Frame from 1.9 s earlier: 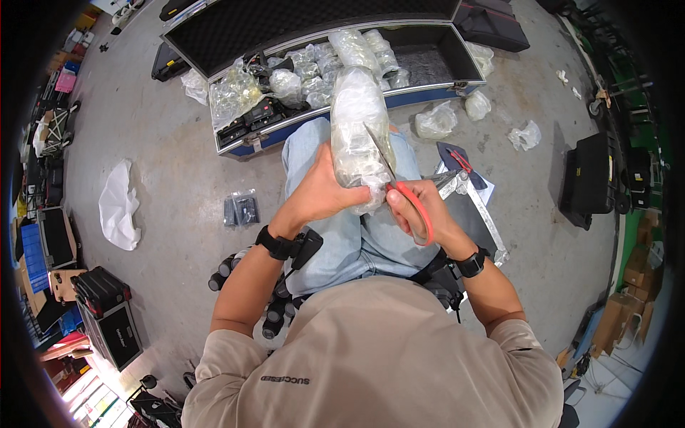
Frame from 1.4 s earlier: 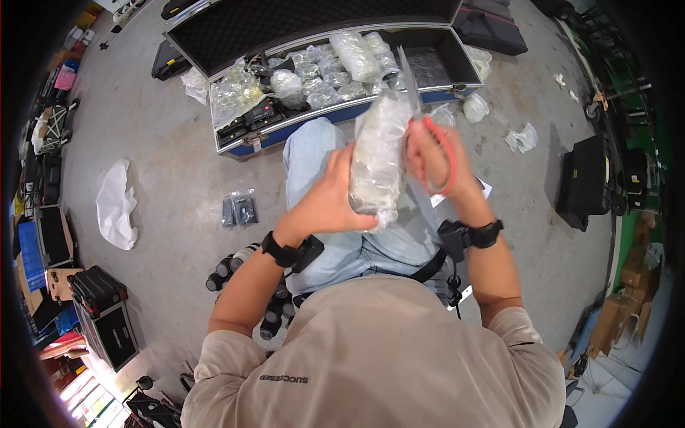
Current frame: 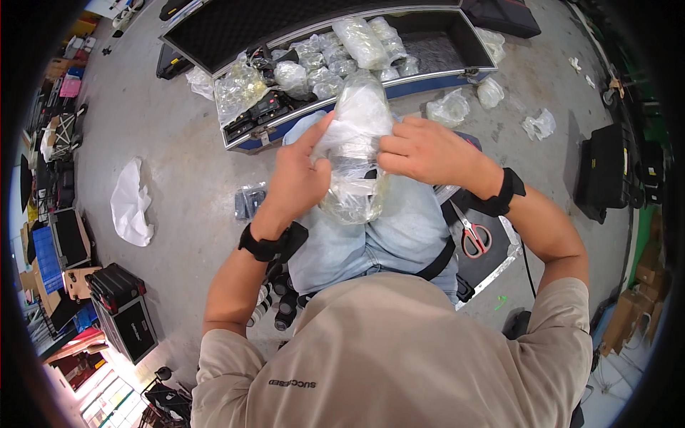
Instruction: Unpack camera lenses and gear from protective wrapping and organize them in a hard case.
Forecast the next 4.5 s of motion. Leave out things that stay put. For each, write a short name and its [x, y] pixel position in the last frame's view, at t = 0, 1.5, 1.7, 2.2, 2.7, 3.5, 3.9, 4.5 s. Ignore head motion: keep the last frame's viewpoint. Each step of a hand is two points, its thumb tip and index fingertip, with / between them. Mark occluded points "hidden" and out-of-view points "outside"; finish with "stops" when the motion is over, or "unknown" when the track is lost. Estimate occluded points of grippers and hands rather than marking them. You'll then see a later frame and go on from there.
white and black telephoto lens: [356, 152] [342, 148] [340, 151] [335, 152] [345, 137] [351, 158] [358, 182] [358, 187]
clear plastic lens wrapping: [356, 148] [340, 144] [340, 149] [334, 149] [350, 161] [352, 178] [358, 184] [358, 187]
left hand: [315, 163]/[329, 121] [320, 128]/[309, 82] [319, 125]/[327, 76] [311, 128]/[303, 86] [287, 104]/[306, 100] [333, 112]/[335, 94] [331, 129]/[339, 107] [325, 149]/[337, 113]
right hand: [397, 166]/[395, 161] [350, 142]/[343, 109] [355, 146]/[349, 116] [349, 143]/[351, 119] [357, 105]/[365, 103] [352, 110]/[357, 76] [372, 119]/[377, 100] [380, 159]/[382, 137]

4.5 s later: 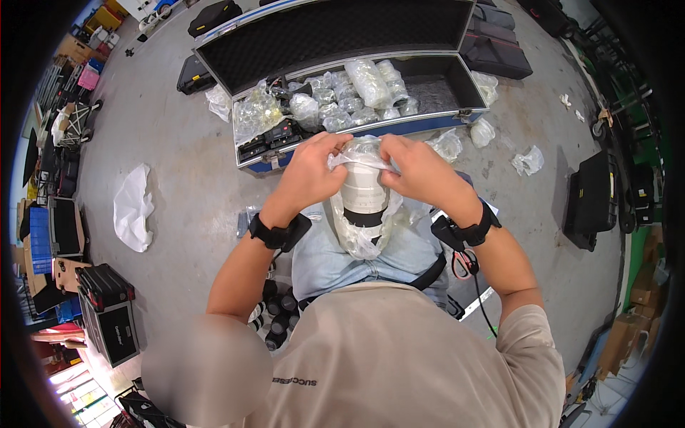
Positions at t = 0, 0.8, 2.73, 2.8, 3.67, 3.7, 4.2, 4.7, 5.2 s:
white and black telephoto lens: [363, 199] [368, 214] [363, 227] [366, 228] [366, 229] [365, 229] [356, 230] [361, 232] [358, 236]
clear plastic lens wrapping: [363, 199] [368, 204] [366, 235] [370, 234] [366, 236] [365, 236] [357, 237] [363, 239] [361, 243]
red-handled scissors: [462, 259] [462, 259] [462, 259] [462, 259] [448, 254] [442, 250] [417, 245] [427, 250] [400, 250]
left hand: [337, 164]/[350, 136] [338, 193]/[349, 156] [352, 223]/[338, 219] [348, 219]/[339, 218] [349, 214]/[345, 209] [348, 215]/[345, 210] [332, 189]/[322, 177] [349, 219]/[344, 211] [345, 231]/[341, 224]
right hand: [383, 176]/[385, 158] [395, 187]/[377, 157] [409, 214]/[415, 196] [437, 205]/[442, 195] [473, 231]/[449, 278] [469, 226]/[443, 281] [430, 220]/[422, 282] [442, 223]/[432, 287] [406, 220]/[401, 279]

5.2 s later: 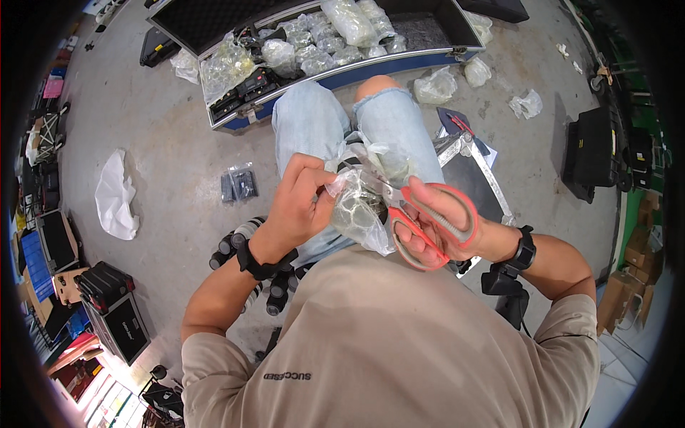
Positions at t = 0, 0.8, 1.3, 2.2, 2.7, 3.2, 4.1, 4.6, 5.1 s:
white and black telephoto lens: [356, 193] [369, 184] [368, 196] [372, 183] [373, 189] [385, 191] [380, 196] [379, 189] [377, 191]
clear plastic lens wrapping: [362, 201] [376, 196] [369, 212] [345, 210] [356, 221] [361, 200] [377, 170] stops
red-handled scissors: [409, 207] [467, 200] [469, 200] stops
left hand: [340, 186]/[334, 179] [353, 204]/[347, 175] [351, 210]/[351, 184] [310, 246]/[285, 253] [380, 173]/[341, 151] [356, 135]/[357, 131] [339, 166]/[368, 129] [340, 159]/[368, 120] [329, 169]/[367, 133]
right hand: [416, 172]/[412, 241] [467, 209]/[476, 211] [369, 206]/[362, 170] [399, 245]/[428, 214] [405, 252]/[416, 227] [405, 178]/[415, 127] [409, 183]/[399, 133] [408, 166]/[411, 153] [412, 172]/[422, 164]

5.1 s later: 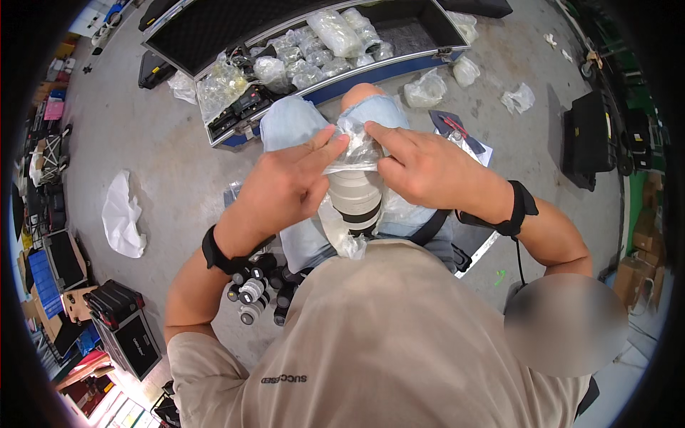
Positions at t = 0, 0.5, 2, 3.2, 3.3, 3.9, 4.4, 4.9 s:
white and black telephoto lens: [356, 193] [359, 173] [369, 186] [375, 179] [376, 181] [373, 182] [378, 183] [389, 182]
clear plastic lens wrapping: [351, 169] [352, 165] [377, 187] [401, 170] stops
red-handled scissors: [464, 196] [464, 196] [464, 196] [459, 193] [459, 195] [483, 209] [452, 202] [442, 201]
left hand: [314, 177]/[345, 140] [335, 181]/[335, 122] [362, 203]/[393, 158] [375, 152]/[384, 133] [372, 156]/[386, 140] [376, 143]/[374, 138] [386, 153]/[382, 146] [399, 164]/[400, 158]
right hand: [393, 172]/[401, 164] [377, 157]/[367, 104] [398, 128]/[386, 142] [462, 205]/[469, 202] [463, 206]/[471, 197] [518, 185]/[463, 254] [469, 173]/[433, 249] [449, 168]/[443, 238]

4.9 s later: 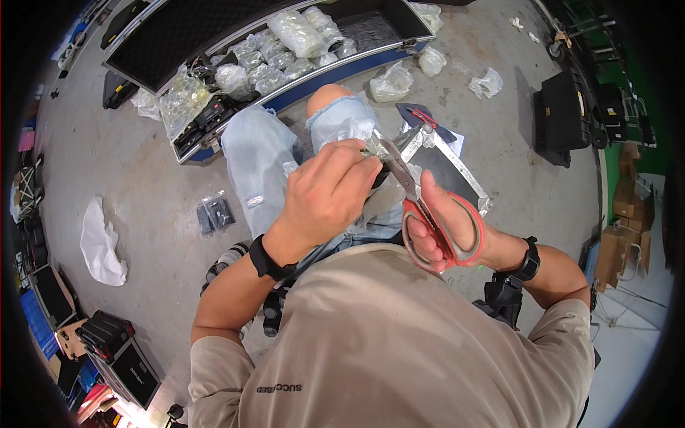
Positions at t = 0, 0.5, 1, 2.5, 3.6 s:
white and black telephoto lens: [364, 187] [349, 180] [347, 186] [357, 213] [274, 193]
clear plastic lens wrapping: [375, 177] [374, 171] [369, 169] [334, 178] [341, 171]
red-handled scissors: [422, 203] [456, 161] [432, 191] [457, 181] [457, 181]
left hand: [372, 167]/[373, 162] [344, 149]/[341, 141] [362, 143]/[348, 110] [324, 189]/[321, 158] [264, 205]/[214, 110]
right hand: [426, 167]/[425, 239] [439, 144]/[446, 176] [437, 208]/[446, 197] [355, 134]/[357, 152] [344, 127]/[333, 129]

